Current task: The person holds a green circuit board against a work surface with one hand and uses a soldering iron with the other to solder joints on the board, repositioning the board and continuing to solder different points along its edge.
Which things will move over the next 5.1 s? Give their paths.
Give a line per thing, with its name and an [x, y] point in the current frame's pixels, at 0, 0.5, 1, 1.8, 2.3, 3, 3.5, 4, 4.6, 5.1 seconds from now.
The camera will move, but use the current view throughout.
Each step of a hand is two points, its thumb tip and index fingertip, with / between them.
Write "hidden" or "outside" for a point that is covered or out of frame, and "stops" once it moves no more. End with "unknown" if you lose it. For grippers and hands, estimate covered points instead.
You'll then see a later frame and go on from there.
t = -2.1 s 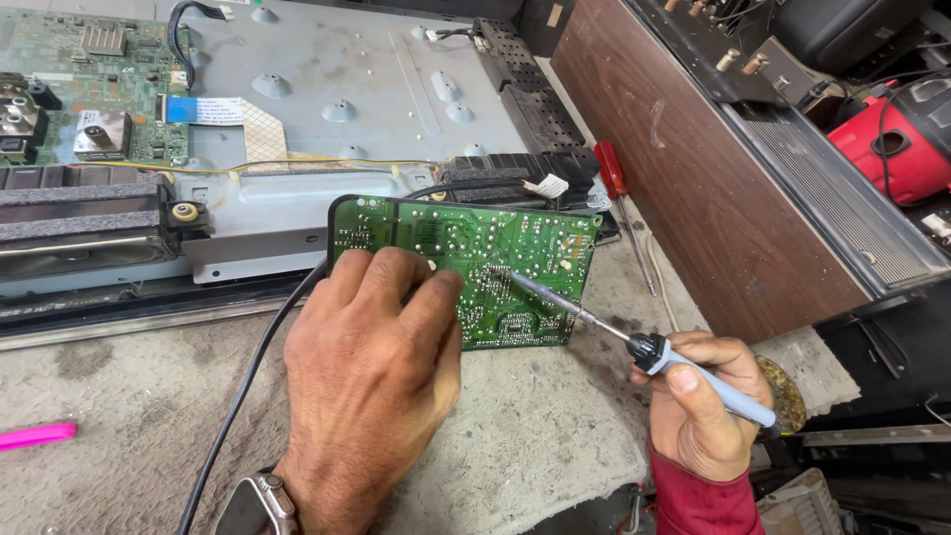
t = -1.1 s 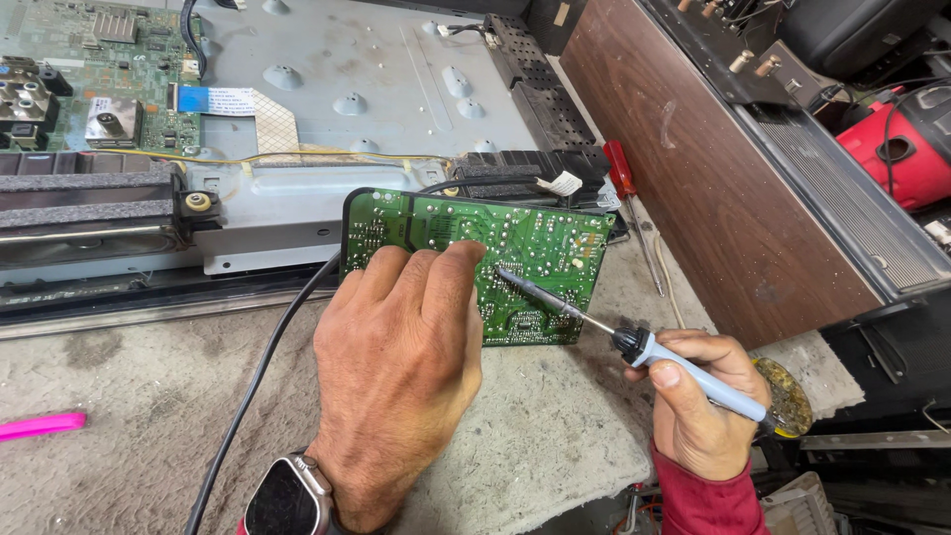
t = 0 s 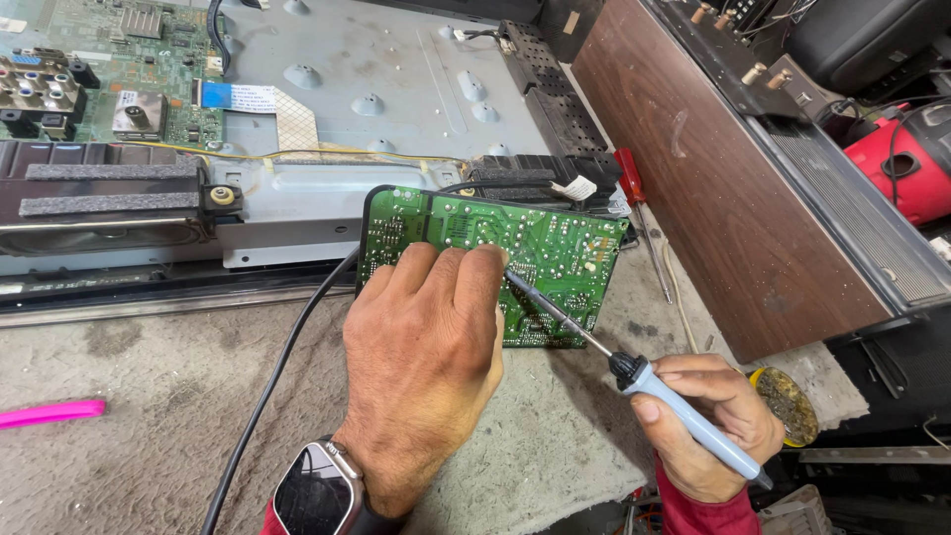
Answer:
green circuit board: [489, 270] [489, 261] [496, 259] [550, 266] [550, 266] [553, 258] [517, 257] [506, 257] [505, 258] [490, 261]
soldering iron with light blue handle: [632, 372] [621, 355] [628, 353] [704, 354] [797, 377] [701, 335] [658, 336] [644, 340] [637, 349] [619, 356]
small spool of solder wire: hidden hidden hidden [532, 235] [631, 309] hidden hidden hidden hidden hidden
left hand: [480, 304]/[494, 262] [485, 282]/[494, 258] [492, 276]/[504, 260] [556, 235]/[562, 169] [644, 305]/[659, 252] [601, 276]/[600, 237] [543, 275]/[550, 233] [526, 273]/[532, 229] [524, 273]/[534, 234] [502, 277]/[514, 241]
right hand: [641, 394]/[673, 376] [632, 374]/[658, 360] [640, 374]/[666, 358] [719, 380]/[752, 361] [837, 405]/[838, 388] [728, 351]/[736, 342] [684, 351]/[690, 346] [657, 356]/[677, 345] [640, 362]/[669, 350] [620, 372]/[651, 359]

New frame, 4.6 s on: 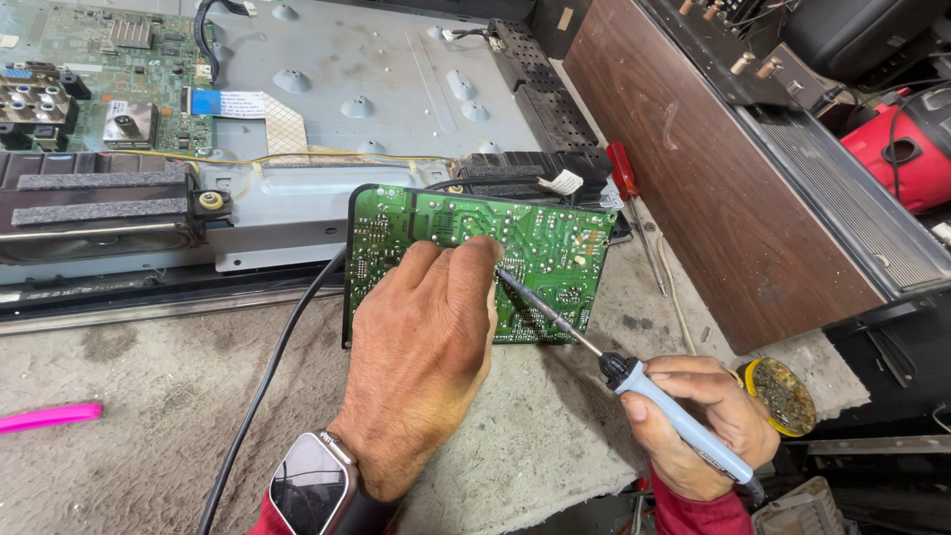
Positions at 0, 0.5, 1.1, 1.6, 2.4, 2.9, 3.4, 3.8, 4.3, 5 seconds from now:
green circuit board: [478, 267] [465, 270] [470, 270] [462, 284] stops
soldering iron with light blue handle: [621, 373] [601, 381] [595, 391] [599, 411] [724, 418] [786, 440] [733, 424] [756, 402] [712, 449] [684, 418]
small spool of solder wire: hidden hidden hidden [408, 297] [435, 340] outside [590, 494] hidden hidden hidden
left hand: [480, 294]/[488, 250] [455, 300]/[465, 258] [462, 295]/[478, 253] [448, 294]/[409, 232] [466, 336]/[465, 299] [709, 526]/[697, 518] [625, 516]/[622, 482] [623, 522]/[595, 500] [465, 357]/[452, 342] [425, 353]/[410, 345]
right hand: [625, 388]/[657, 374] [603, 400]/[638, 384] [593, 412]/[633, 395] [598, 430]/[637, 418] [753, 457]/[750, 430] outside/[815, 483] [658, 481]/[755, 457] [679, 468]/[782, 441] [760, 498]/[757, 457] [737, 466]/[721, 427]

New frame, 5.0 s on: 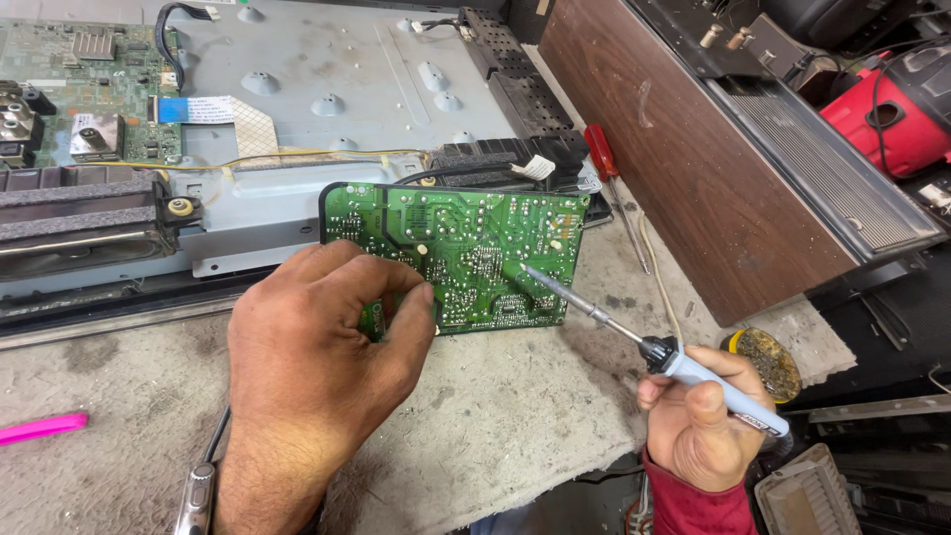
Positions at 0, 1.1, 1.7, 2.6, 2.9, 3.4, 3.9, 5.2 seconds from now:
soldering iron with light blue handle: [661, 355] [620, 362] [622, 356] [621, 345] [624, 347] [615, 354] [591, 355] [565, 352]
left hand: [422, 295]/[409, 289] [417, 300]/[404, 302] [425, 298]/[416, 299] [402, 264]/[387, 257] [417, 275]/[395, 281] [386, 288]/[366, 280] [397, 300]/[373, 304] [370, 305]/[354, 302]
right hand: [708, 391]/[695, 361] [650, 386]/[651, 360] [653, 380]/[656, 353] [655, 383]/[657, 343] [657, 384]/[657, 347] [657, 388]/[649, 350] [618, 391]/[626, 350] [576, 392]/[585, 361]

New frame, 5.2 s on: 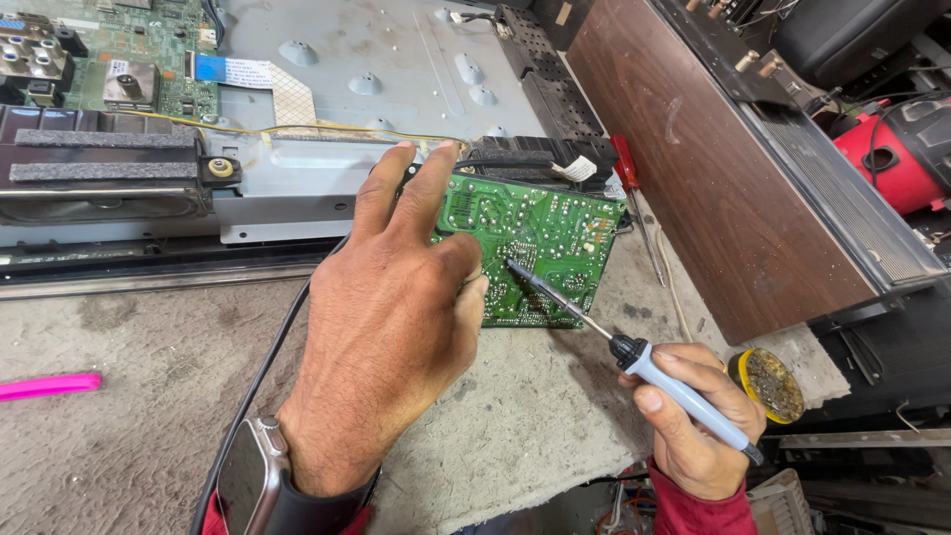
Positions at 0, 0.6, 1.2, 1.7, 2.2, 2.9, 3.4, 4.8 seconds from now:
green circuit board: [489, 248] [486, 248] [488, 246] [509, 245] [509, 246] [514, 245] [520, 246] [504, 247]
soldering iron with light blue handle: [632, 354] [628, 353] [629, 352] [644, 350] [645, 349] [646, 346] [689, 354] [632, 358]
left hand: [472, 287]/[456, 283] [460, 285]/[453, 280] [472, 287]/[450, 284] [500, 279]/[484, 268] [503, 274]/[485, 272] [506, 274]/[494, 265] [517, 286]/[503, 275] [477, 287]/[466, 283]
right hand: [641, 395]/[653, 364] [643, 393]/[654, 355] [646, 393]/[658, 354] [660, 388]/[671, 353] [662, 385]/[672, 350] [664, 388]/[676, 352] [725, 392]/[721, 358] [651, 391]/[656, 356]

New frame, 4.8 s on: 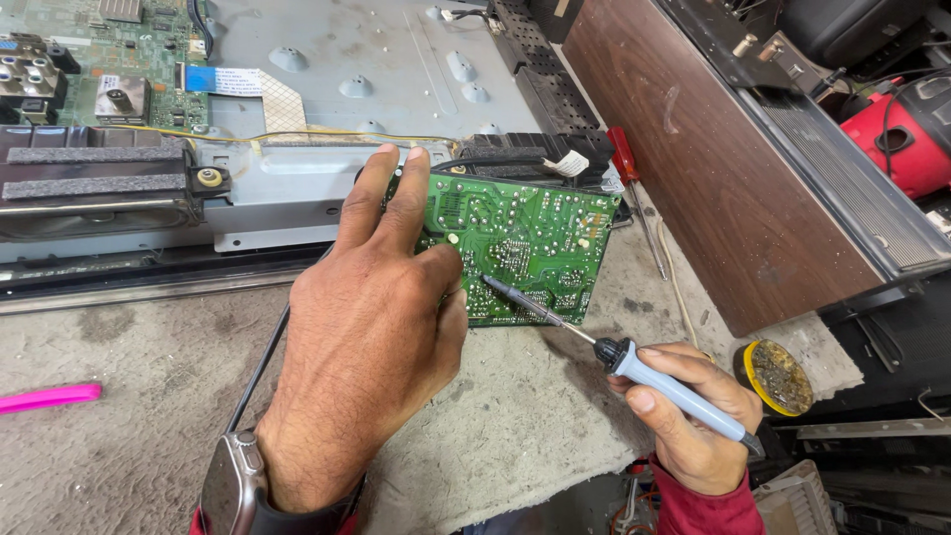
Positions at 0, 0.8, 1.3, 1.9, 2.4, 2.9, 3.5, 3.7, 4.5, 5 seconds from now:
green circuit board: [481, 250] [496, 246] [506, 261] [531, 246] [530, 238] [521, 236] [510, 232] [511, 233] [507, 231] [518, 236]
soldering iron with light blue handle: [615, 357] hidden hidden [644, 343] [644, 346] [659, 345] [645, 341] stops
left hand: [446, 293]/[436, 289] [442, 299]/[446, 271] [464, 294]/[476, 267] [469, 293]/[460, 286] [495, 285]/[476, 285] [485, 289]/[473, 283] [472, 282]/[458, 288] [475, 280]/[459, 287] [472, 278]/[457, 288] [478, 291]/[471, 285]

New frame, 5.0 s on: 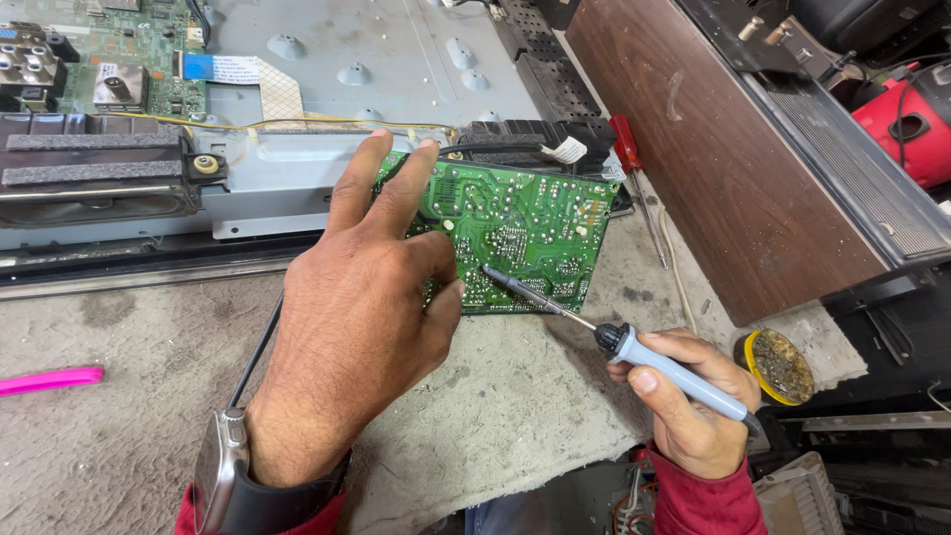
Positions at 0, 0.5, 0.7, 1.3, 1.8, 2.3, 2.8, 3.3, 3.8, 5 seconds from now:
soldering iron with light blue handle: [617, 342] [686, 331] [682, 337] [636, 358] [627, 355] [620, 352] [619, 352] [615, 357] stops
left hand: [443, 290]/[436, 284] [447, 287]/[433, 285] [460, 280]/[443, 270] [454, 310]/[434, 315] [447, 305]/[438, 308] [442, 305]/[435, 309] [444, 306]/[436, 307] [444, 306]/[440, 303] [452, 303]/[446, 301] [449, 297]/[437, 294]
right hand: [642, 372]/[642, 341] [721, 368]/[716, 334] [729, 371]/[714, 342] [677, 378]/[667, 354] [665, 374]/[657, 349] [654, 371]/[650, 346] [653, 369]/[649, 344] [647, 378]/[641, 358] stops

